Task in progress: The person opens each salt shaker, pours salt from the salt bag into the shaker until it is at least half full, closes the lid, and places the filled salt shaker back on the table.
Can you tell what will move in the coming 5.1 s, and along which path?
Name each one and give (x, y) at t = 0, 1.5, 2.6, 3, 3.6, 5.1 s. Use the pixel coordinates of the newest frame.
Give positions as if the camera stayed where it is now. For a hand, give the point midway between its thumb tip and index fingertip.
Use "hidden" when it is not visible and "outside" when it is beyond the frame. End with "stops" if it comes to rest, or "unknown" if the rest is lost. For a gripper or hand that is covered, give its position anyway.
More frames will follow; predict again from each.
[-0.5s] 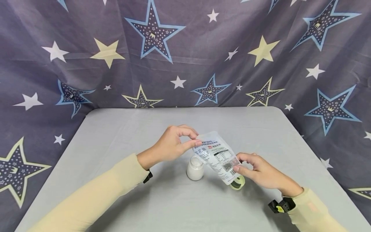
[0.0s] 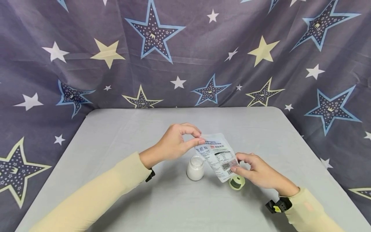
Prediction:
white salt bag: (217, 155) (220, 147) (216, 140) stops
left hand: (198, 142) (209, 132) (211, 125) (210, 125) (209, 126) (186, 129)
right hand: (225, 166) (219, 156) (212, 146) (213, 148) (212, 149) (222, 151)

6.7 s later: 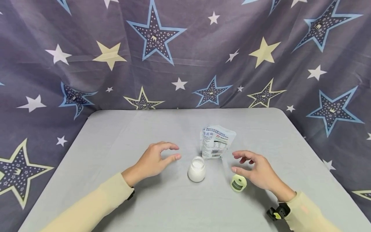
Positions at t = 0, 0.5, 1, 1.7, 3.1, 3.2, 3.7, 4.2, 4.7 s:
green salt shaker lid: (238, 183) (238, 183) (238, 183) (238, 182) (235, 177) (234, 177) (229, 172) (224, 169) (221, 167)
right hand: (226, 161) (227, 169) (231, 177) (232, 183) (228, 177) (227, 176) (223, 172) (219, 169) (215, 167)

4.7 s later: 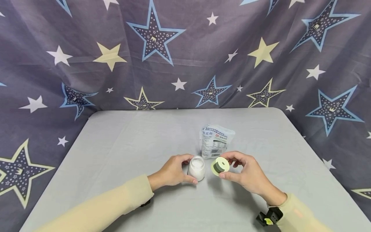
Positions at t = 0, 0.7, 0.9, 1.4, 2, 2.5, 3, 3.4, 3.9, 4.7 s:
green salt shaker lid: (220, 166) (216, 165) (213, 164) (208, 161) (203, 159) (199, 158) (198, 160) (198, 159) (202, 160) (207, 161)
right hand: (215, 166) (210, 164) (208, 164) (202, 162) (196, 159) (193, 159) (192, 160) (192, 161) (196, 161) (202, 163)

